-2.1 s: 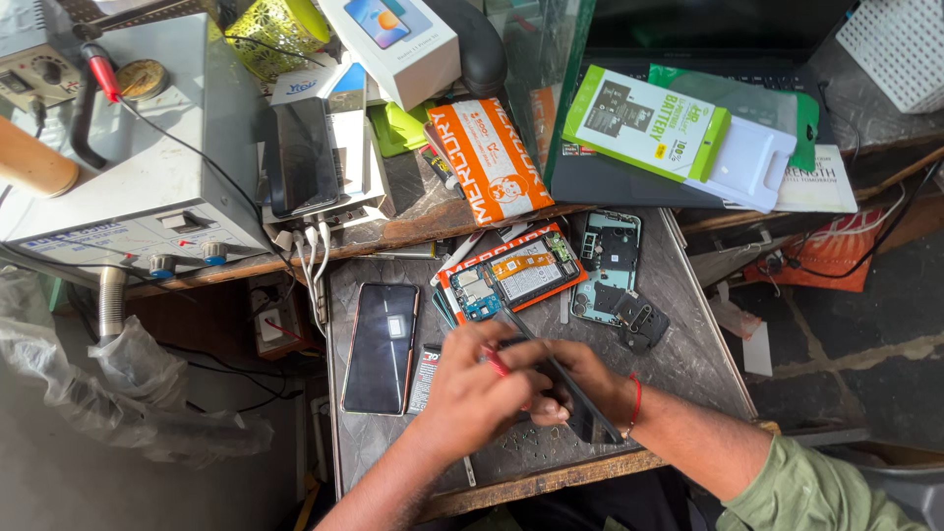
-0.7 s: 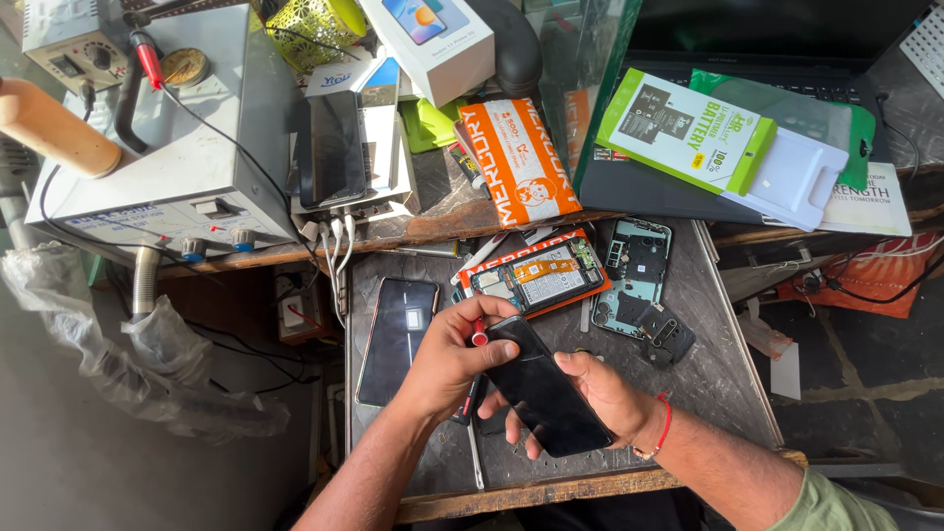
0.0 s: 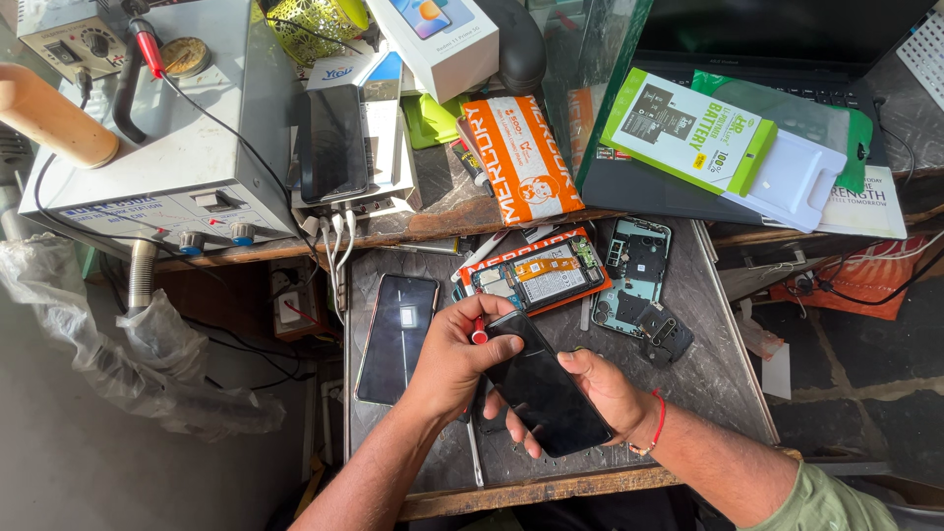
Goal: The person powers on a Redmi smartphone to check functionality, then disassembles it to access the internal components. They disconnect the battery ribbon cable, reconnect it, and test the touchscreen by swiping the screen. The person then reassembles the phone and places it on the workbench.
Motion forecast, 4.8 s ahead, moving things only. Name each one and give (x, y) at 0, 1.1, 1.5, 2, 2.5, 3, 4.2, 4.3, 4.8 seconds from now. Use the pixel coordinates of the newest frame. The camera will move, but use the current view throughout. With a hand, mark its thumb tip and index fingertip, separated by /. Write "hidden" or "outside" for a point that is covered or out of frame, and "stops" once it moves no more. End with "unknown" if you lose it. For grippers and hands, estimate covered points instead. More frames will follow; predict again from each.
black Redmi smartphone with open back: (546, 386) (544, 388) (544, 386) (544, 385) (545, 384) (543, 384) (597, 337) stops
red precision screwdriver: (479, 330) (478, 333) (476, 334) (476, 334) (477, 332) (477, 331) (517, 370) stops
left hand: (519, 345)/(516, 318) (520, 345)/(515, 319) (519, 345)/(515, 320) (517, 344)/(516, 320) (516, 346)/(514, 322) (517, 342)/(514, 317) (530, 387)/(539, 346) (531, 383)/(539, 345) (529, 376)/(540, 346)
right hand: (563, 349)/(493, 375) (560, 347)/(489, 374) (561, 348)/(488, 373) (559, 348)/(488, 375) (561, 347)/(491, 378) (562, 340)/(492, 378) (661, 299)/(546, 295) (659, 297)/(544, 298) (656, 300)/(541, 310)

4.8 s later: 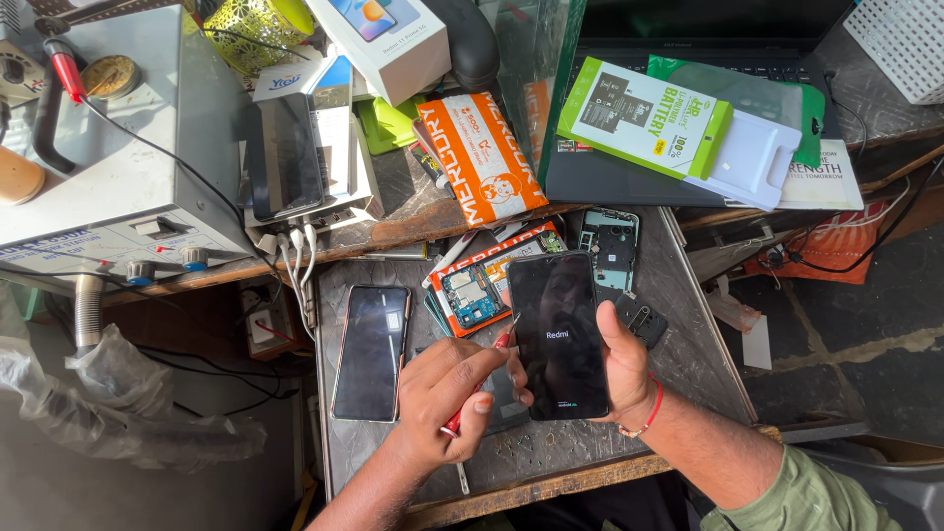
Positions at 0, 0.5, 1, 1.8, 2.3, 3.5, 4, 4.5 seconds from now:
red precision screwdriver: (481, 378) (471, 366) (455, 351) (453, 337) (449, 337) (452, 332) (444, 324) (399, 307)
left hand: (491, 386)/(502, 353) (479, 374)/(491, 342) (480, 365)/(476, 326) (487, 355)/(483, 335) (486, 355)/(481, 332) (485, 352)/(481, 330) (460, 339)/(472, 321) (429, 313)/(424, 311)
right hand: (615, 297)/(506, 315) (613, 308)/(507, 308) (616, 309)/(514, 298) (624, 307)/(518, 288) (620, 299)/(522, 279) (619, 307)/(508, 295) stops

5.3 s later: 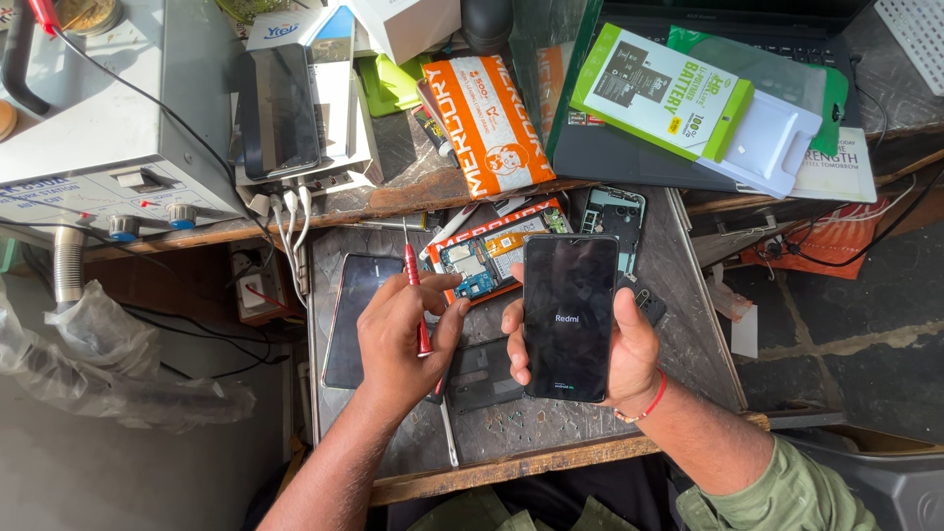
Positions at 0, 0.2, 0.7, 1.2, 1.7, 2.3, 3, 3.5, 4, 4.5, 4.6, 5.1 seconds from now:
black Redmi smartphone with open back: (568, 317) (569, 318) (571, 323) (568, 334) (566, 337) (571, 334) (571, 332) (571, 330) (569, 311) (568, 278) stops
red precision screwdriver: (416, 289) (418, 289) (421, 290) (424, 289) (426, 289) (426, 289) (430, 290) (434, 292) (436, 288) (421, 283) stops
left hand: (462, 303)/(436, 312) (465, 303)/(437, 314) (465, 305)/(443, 316) (468, 306)/(447, 315) (469, 307)/(447, 315) (472, 308)/(448, 317) (471, 305)/(460, 306) (467, 306)/(462, 307) (467, 300)/(467, 302) (455, 289)/(450, 296) stops
right hand: (635, 290)/(514, 270) (636, 290)/(515, 272) (639, 295)/(514, 276) (641, 306)/(509, 290) (637, 308)/(507, 297) (643, 304)/(512, 292) (638, 302)/(514, 285) (641, 303)/(516, 282) (636, 280)/(513, 268) (639, 264)/(524, 241) (641, 269)/(531, 235) (636, 265)/(529, 252)

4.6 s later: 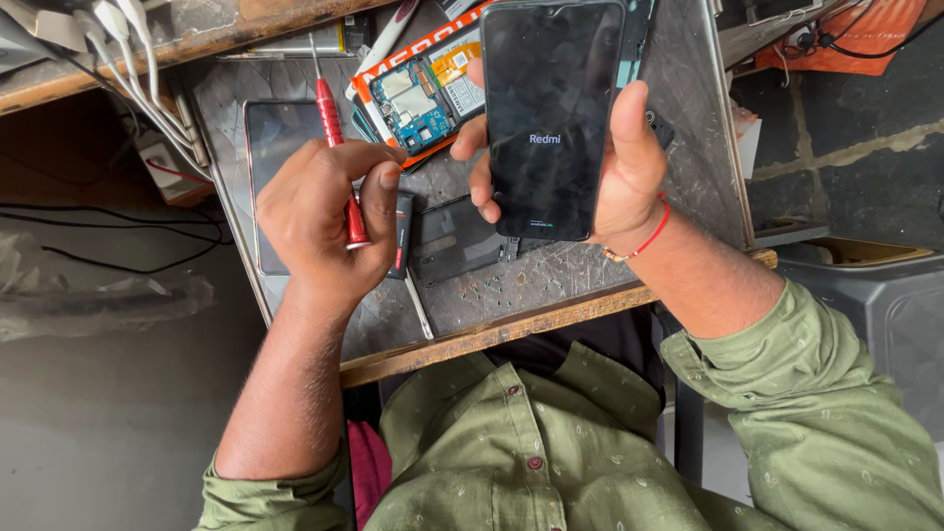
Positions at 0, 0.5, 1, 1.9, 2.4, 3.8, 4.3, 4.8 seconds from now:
black Redmi smartphone with open back: (549, 124) (546, 122) (559, 104) (566, 113) (563, 133) (541, 150) (506, 147) (477, 140)
red precision screwdriver: (338, 148) (343, 150) (347, 156) (314, 140) (317, 144) (336, 162) (450, 188) (394, 148)
left hand: (388, 153)/(382, 164) (401, 159)/(389, 166) (405, 169)/(393, 174) (366, 184)/(365, 154) (377, 175)/(375, 159) (367, 183)/(385, 169) (522, 233)/(478, 184) (466, 187)/(423, 187)
right hand: (653, 92)/(489, 59) (645, 88)/(487, 86) (653, 57)/(507, 55) (663, 74)/(511, 58) (667, 91)/(499, 75) (617, 125)/(482, 108) (525, 138)/(519, 68) (527, 155)/(505, 73)

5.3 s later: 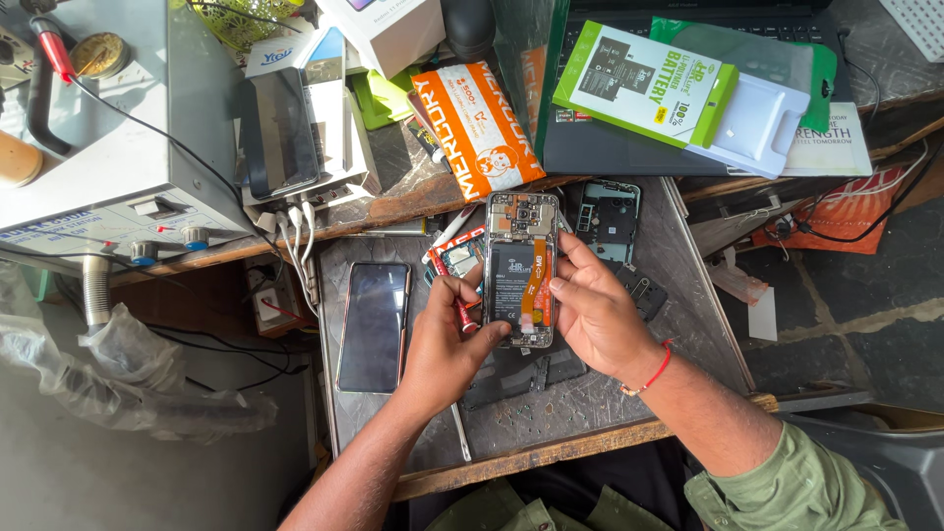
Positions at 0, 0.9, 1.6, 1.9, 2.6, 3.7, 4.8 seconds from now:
black Redmi smartphone with open back: (519, 270) (500, 307) (500, 308) (501, 308) (503, 329) (503, 339) (509, 342)
red precision screwdriver: (448, 283) (432, 303) (430, 304) (430, 305) (404, 310) (446, 303) (417, 304)
orange ribbon flex cable: (537, 282) (518, 318) (518, 319) (520, 321) (514, 339) (513, 363) (497, 377)
left hand: (505, 326)/(470, 304) (478, 302)/(449, 303) (478, 303)/(447, 311) (478, 305)/(447, 316) (472, 308)/(458, 305) (480, 330)/(480, 321) (479, 321)/(463, 323)
right hand: (553, 281)/(537, 231) (531, 316)/(516, 258) (529, 317)/(514, 256) (530, 319)/(517, 256) (525, 330)/(512, 266) (518, 347)/(500, 275) (520, 332)/(501, 288)

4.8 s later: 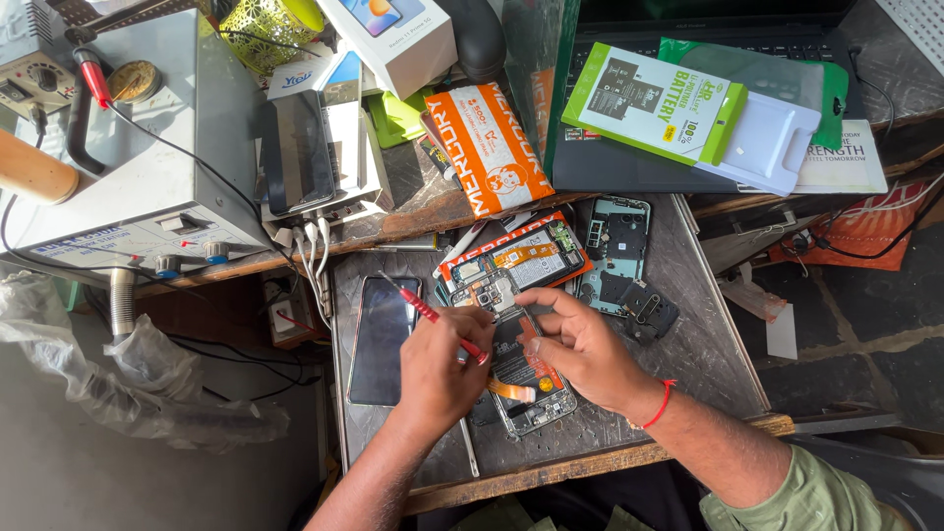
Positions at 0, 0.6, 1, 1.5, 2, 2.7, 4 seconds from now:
black Redmi smartphone with open back: (521, 355) (518, 329) (527, 323) (526, 330) (516, 331) (545, 318) (548, 312)
red precision screwdriver: (432, 316) (408, 300) (379, 291) (368, 280) (368, 268) (380, 271) (380, 271)
orange ribbon flex cable: (509, 389) (465, 374) (465, 374) (465, 374) (465, 374) (473, 378) (551, 305)
left hand: (492, 334)/(476, 335) (445, 324)/(440, 314) (412, 304)/(399, 293) (394, 292)/(391, 288) (406, 266)/(393, 264) (437, 359)/(437, 351) (507, 341)/(515, 334)
right hand: (532, 345)/(514, 302) (545, 331)/(533, 289) (549, 325)/(541, 276) (548, 328)/(539, 281) (541, 332)/(529, 286) (567, 314)/(552, 303) (560, 310)/(553, 322)

